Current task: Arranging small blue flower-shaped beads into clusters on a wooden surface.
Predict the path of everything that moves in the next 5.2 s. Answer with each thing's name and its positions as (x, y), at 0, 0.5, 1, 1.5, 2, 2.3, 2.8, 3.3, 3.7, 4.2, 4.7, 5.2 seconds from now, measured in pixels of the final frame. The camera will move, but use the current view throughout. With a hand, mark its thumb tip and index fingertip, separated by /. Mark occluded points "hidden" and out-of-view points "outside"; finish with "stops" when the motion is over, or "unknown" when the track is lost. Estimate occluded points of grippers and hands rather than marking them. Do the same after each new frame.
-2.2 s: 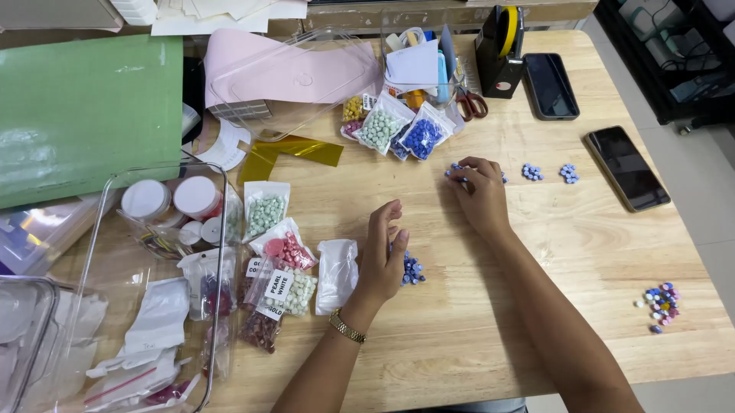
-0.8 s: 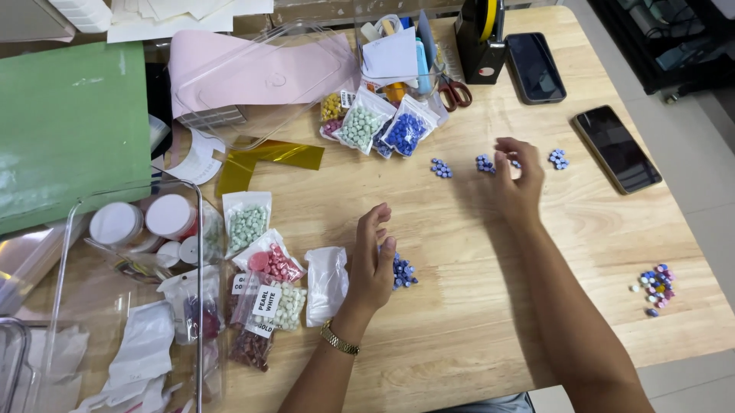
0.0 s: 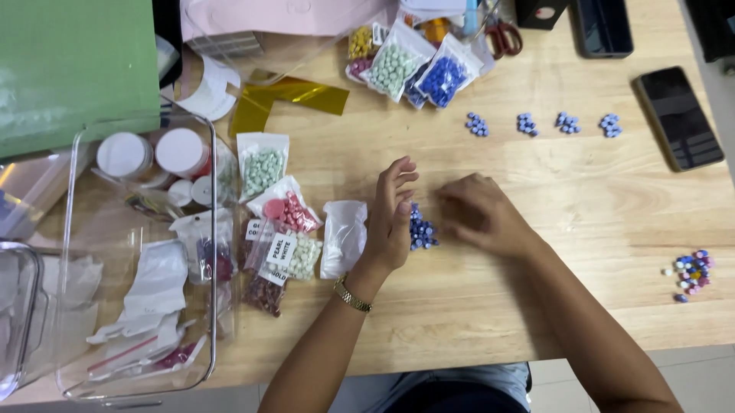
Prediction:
large pile of blue beads: (420, 229) (429, 233) (426, 231) (425, 230) (425, 230) (425, 227) (416, 225) (425, 231) (425, 231) (417, 234) (405, 224) hidden
left hand: (405, 201)/(408, 159) (446, 258)/(445, 185) (440, 242)/(442, 184) (430, 232)/(441, 182) (430, 233)/(442, 183) (441, 234)/(440, 178) (440, 224)/(433, 183) (437, 220)/(444, 201) (427, 211)/(434, 193) stops
right hand: (442, 228)/(437, 192) (443, 235)/(434, 210) (437, 233)/(432, 211) (454, 221)/(449, 199) (463, 212)/(460, 196) (459, 217)/(454, 204) (429, 237)/(421, 220) (475, 205)/(464, 181) (448, 223)/(455, 184) (400, 244)/(397, 200) (400, 267)/(381, 221) (398, 237)/(387, 231)

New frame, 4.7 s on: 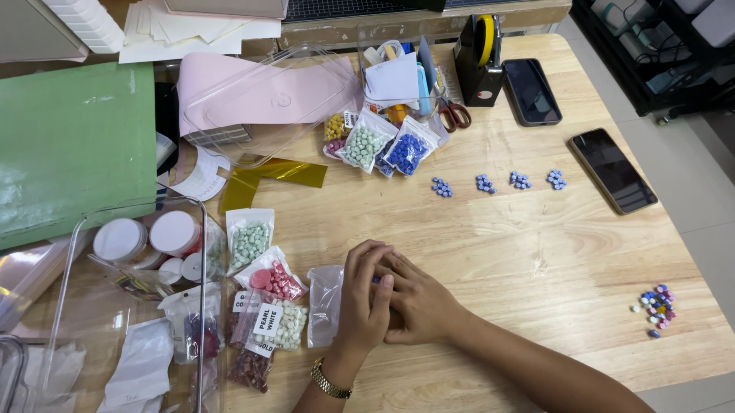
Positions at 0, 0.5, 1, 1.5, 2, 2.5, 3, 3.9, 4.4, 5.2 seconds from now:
large pile of blue beads: (379, 282) hidden hidden hidden hidden hidden hidden (400, 290) stops
left hand: (386, 274)/(393, 248) (390, 274)/(396, 250) (396, 274)/(403, 253) (404, 274)/(406, 256) (395, 271)/(399, 256) (392, 271)/(402, 259) (393, 271)/(401, 259) (390, 268)/(398, 255) stops
right hand: (379, 325)/(357, 282) (375, 295)/(363, 291) (379, 295)/(364, 288) (377, 299)/(364, 287) (380, 291)/(368, 286) (383, 288)/(376, 287) (383, 289)/(375, 285) (388, 270)/(385, 271) (395, 264)/(398, 264) (398, 260)/(394, 263)

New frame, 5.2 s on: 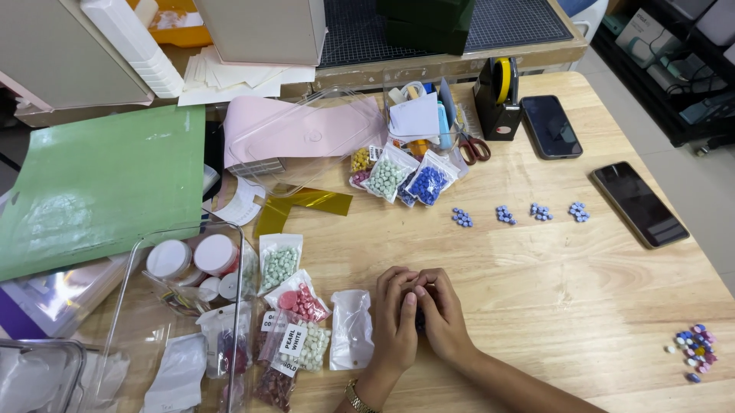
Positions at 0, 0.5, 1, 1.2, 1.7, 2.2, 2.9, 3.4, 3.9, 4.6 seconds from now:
left hand: (409, 293)/(417, 278) (409, 293)/(415, 275) (411, 295)/(418, 275) (430, 301)/(427, 273) (450, 311)/(445, 307) (410, 290)/(418, 277) (384, 286)/(395, 275) (384, 286)/(392, 270) (383, 286)/(389, 268) (404, 289)/(412, 277)
right hand: (419, 287)/(416, 289) (420, 285)/(415, 286) (425, 284)/(418, 287) (439, 292)/(434, 282) (463, 295)/(453, 289) (417, 383)/(434, 301) (398, 319)/(389, 311) (392, 319)/(384, 307) (390, 312)/(385, 305) (398, 316)/(391, 307)

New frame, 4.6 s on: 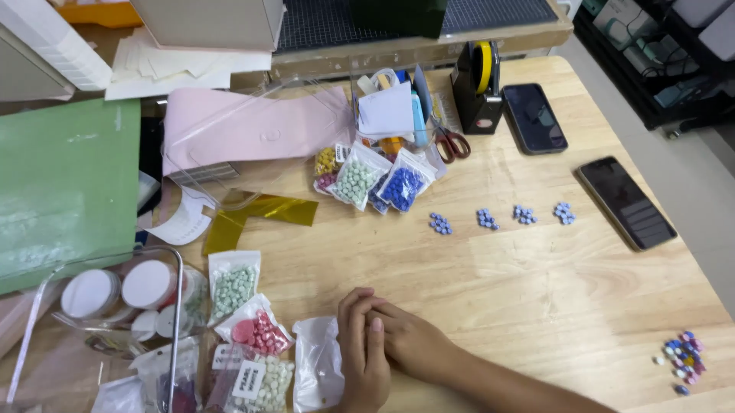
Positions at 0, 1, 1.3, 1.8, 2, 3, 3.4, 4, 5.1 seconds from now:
large pile of blue beads: hidden (405, 342) (412, 344) hidden hidden (386, 333) (386, 333) (386, 333) (393, 338)
left hand: (374, 321)/(383, 304) (432, 346)/(417, 320) (423, 347)/(418, 334) (417, 340)/(416, 332) (416, 343)/(418, 336) unknown
right hand: (370, 343)/(361, 334) (435, 315)/(422, 311) (429, 303)/(419, 303) (428, 319)/(416, 313) (430, 315)/(421, 310) (431, 300)/(426, 297) (435, 300)/(426, 293) (416, 350)/(410, 329) (423, 326)/(415, 320)

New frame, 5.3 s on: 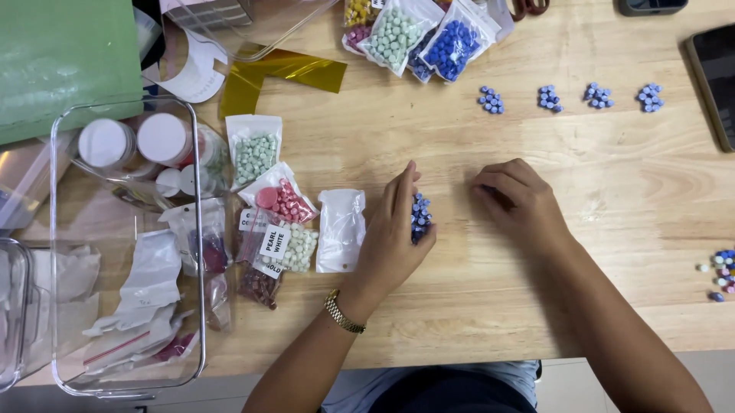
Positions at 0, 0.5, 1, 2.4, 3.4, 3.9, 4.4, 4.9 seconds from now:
small cluster of blue beads: hidden hidden hidden (481, 180) (481, 180) (487, 185) (493, 189) (488, 183)
left hand: (430, 226)/(413, 163) (430, 230)/(407, 161) (430, 229)/(408, 162) (395, 212)/(372, 154) (390, 206)/(376, 155) stops
right hand: (476, 188)/(474, 181) (424, 204)/(412, 195) (432, 196)/(428, 190) (401, 201)/(391, 195) (430, 215)/(420, 212) (435, 215)/(427, 211) (488, 185)/(484, 182) (423, 214)/(419, 214)

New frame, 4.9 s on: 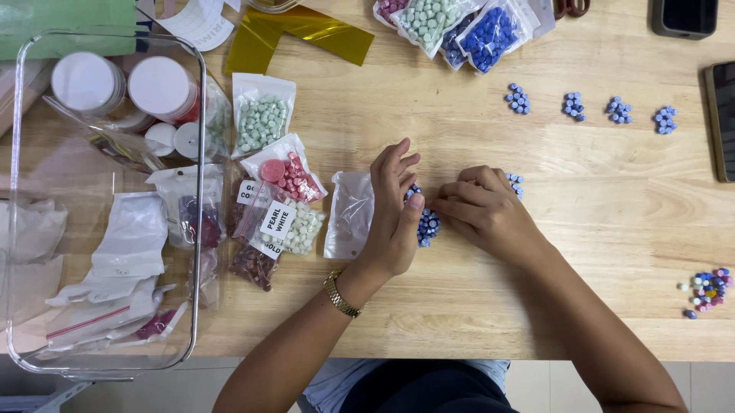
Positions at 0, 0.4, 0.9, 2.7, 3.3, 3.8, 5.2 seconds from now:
small cluster of blue beads: (514, 185) (514, 185) (513, 186) hidden (689, 178) stops
left hand: (418, 197)/(407, 143) (418, 196)/(408, 142) (422, 197)/(410, 143) outside (427, 216)/(428, 169) (435, 233)/(406, 166) (437, 174)/(436, 135)
right hand: (441, 208)/(436, 208) (477, 198)/(470, 194) (491, 191)/(497, 165) (651, 163)/(648, 160) (427, 262)/(435, 193) (401, 234)/(393, 198) (469, 188)/(455, 169)

